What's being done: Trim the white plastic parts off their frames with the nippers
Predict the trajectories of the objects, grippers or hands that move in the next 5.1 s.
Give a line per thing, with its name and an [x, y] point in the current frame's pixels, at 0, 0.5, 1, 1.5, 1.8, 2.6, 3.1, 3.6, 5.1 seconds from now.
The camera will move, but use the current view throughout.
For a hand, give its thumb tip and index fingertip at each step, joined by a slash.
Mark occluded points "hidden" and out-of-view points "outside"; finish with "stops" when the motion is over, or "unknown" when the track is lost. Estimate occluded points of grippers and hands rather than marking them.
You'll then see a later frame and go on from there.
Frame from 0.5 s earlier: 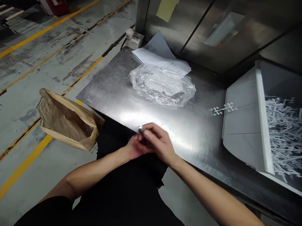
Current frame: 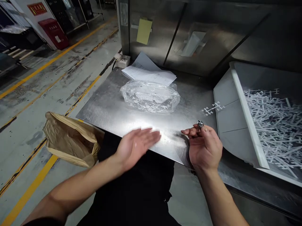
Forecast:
small metal nippers: [200, 125] [221, 133] [196, 98] [169, 95] [165, 101] [165, 102] [163, 104] [165, 103] [160, 111]
left hand: [141, 127]/[153, 126] [150, 77]/[148, 78] [159, 80]/[159, 85] [147, 88]/[150, 93] [150, 86]/[153, 91] [153, 92]/[153, 91] [156, 96]/[154, 94] [155, 89]/[155, 88] [132, 114]/[132, 118]
right hand: [202, 125]/[197, 127] [226, 136]/[218, 134] [199, 99]/[194, 102] [171, 96]/[168, 97] [167, 102]/[165, 103] [167, 103]/[165, 104] [164, 105]/[162, 106] [166, 105]/[164, 106] [162, 111]/[160, 112]

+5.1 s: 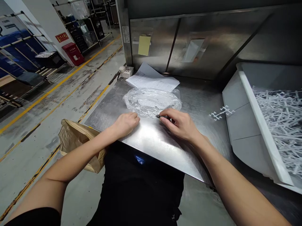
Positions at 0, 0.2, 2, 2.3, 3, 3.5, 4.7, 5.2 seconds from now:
small metal nippers: [160, 117] [160, 116] hidden hidden [164, 109] [161, 112] [161, 115] [159, 113]
white plastic frame: hidden hidden hidden outside [156, 119] stops
right hand: [162, 117]/[160, 118] [162, 117]/[161, 117] [201, 86]/[197, 85] unknown

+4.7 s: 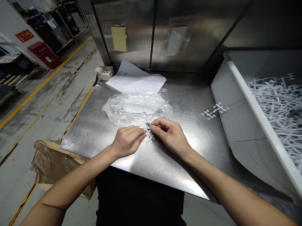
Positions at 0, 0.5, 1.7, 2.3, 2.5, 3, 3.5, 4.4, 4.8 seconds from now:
small metal nippers: [150, 126] [148, 124] [148, 126] [154, 120] [150, 124] [150, 125] [149, 126] [150, 127] [151, 129]
white plastic frame: [149, 132] [147, 132] [149, 133] [142, 122] [143, 124] [141, 125] [141, 125] [139, 129] [140, 129]
left hand: [145, 134]/[145, 136] [144, 132]/[144, 134] [145, 133]/[145, 135] [137, 127]/[139, 130] [137, 126]/[139, 128] [137, 126]/[138, 131] [136, 127]/[139, 132] [135, 129]/[141, 129] [135, 130]/[141, 131]
right hand: [149, 125]/[151, 130] [148, 126]/[148, 123] [148, 125]/[153, 131] [154, 123]/[155, 121] [151, 126]/[152, 125] [150, 128]/[151, 128] [150, 129]/[151, 127] [152, 130]/[151, 127] [153, 130]/[150, 128]

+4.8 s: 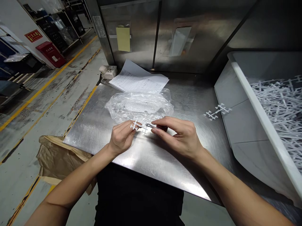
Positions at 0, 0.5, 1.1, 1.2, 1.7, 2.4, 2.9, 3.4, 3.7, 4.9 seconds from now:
white plastic frame: [141, 127] [145, 125] [141, 123] [141, 123] [142, 125] [146, 127] [148, 132] stops
left hand: [136, 128]/[141, 129] [140, 125]/[142, 128] [138, 124]/[139, 127] [138, 124]/[139, 128] [139, 125]/[141, 127] [141, 128]/[143, 129] [143, 131]/[144, 135] [144, 133]/[145, 136] [145, 132]/[146, 134] [146, 132]/[145, 137]

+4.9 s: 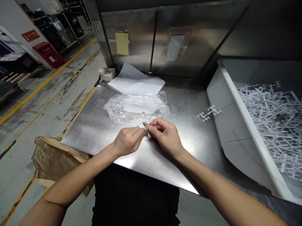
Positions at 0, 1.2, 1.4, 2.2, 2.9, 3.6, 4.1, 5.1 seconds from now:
small metal nippers: [146, 126] [146, 120] [147, 120] [152, 117] [160, 115] [162, 109] [157, 115] [165, 111]
white plastic frame: [147, 132] [140, 125] [139, 126] [138, 120] [134, 117] [135, 115] [131, 116] [151, 118]
left hand: [143, 133]/[142, 137] [135, 127]/[138, 124] [134, 127]/[136, 126] [133, 122]/[134, 121] [133, 118]/[137, 117] [133, 116]/[135, 117] [131, 116]/[133, 118] [149, 120]/[149, 119]
right hand: [146, 126]/[149, 130] [146, 126]/[148, 118] [149, 124]/[150, 119] [152, 123]/[154, 119] [157, 117]/[163, 115] [162, 112]/[165, 113] [155, 119]/[160, 116] [167, 114]/[166, 111]

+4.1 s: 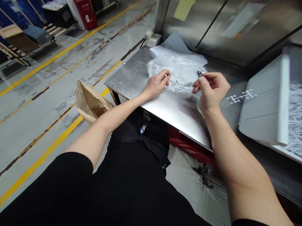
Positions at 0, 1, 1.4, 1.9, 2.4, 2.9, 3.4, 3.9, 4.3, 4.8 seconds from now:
small metal nippers: [200, 75] [214, 68] [210, 74] [195, 80] [194, 80] [193, 80] [189, 84] [192, 80] [190, 82] [188, 84]
white plastic frame: [170, 75] [190, 79] [188, 82] [184, 80] [184, 78] [184, 78] [183, 83] stops
left hand: [170, 76]/[170, 78] [189, 78]/[187, 80] [186, 81]/[185, 82] [182, 81]/[180, 81] [181, 78]/[181, 78] [181, 78]/[181, 79] [180, 82]/[178, 84] stops
right hand: [198, 77]/[201, 77] [216, 69]/[214, 69] [210, 76]/[209, 74] [195, 82]/[195, 79] [195, 82]/[195, 80] [194, 82]/[194, 80] [191, 83]/[188, 86] [194, 79]/[192, 83] [191, 82]/[189, 83] [189, 84]/[188, 85]

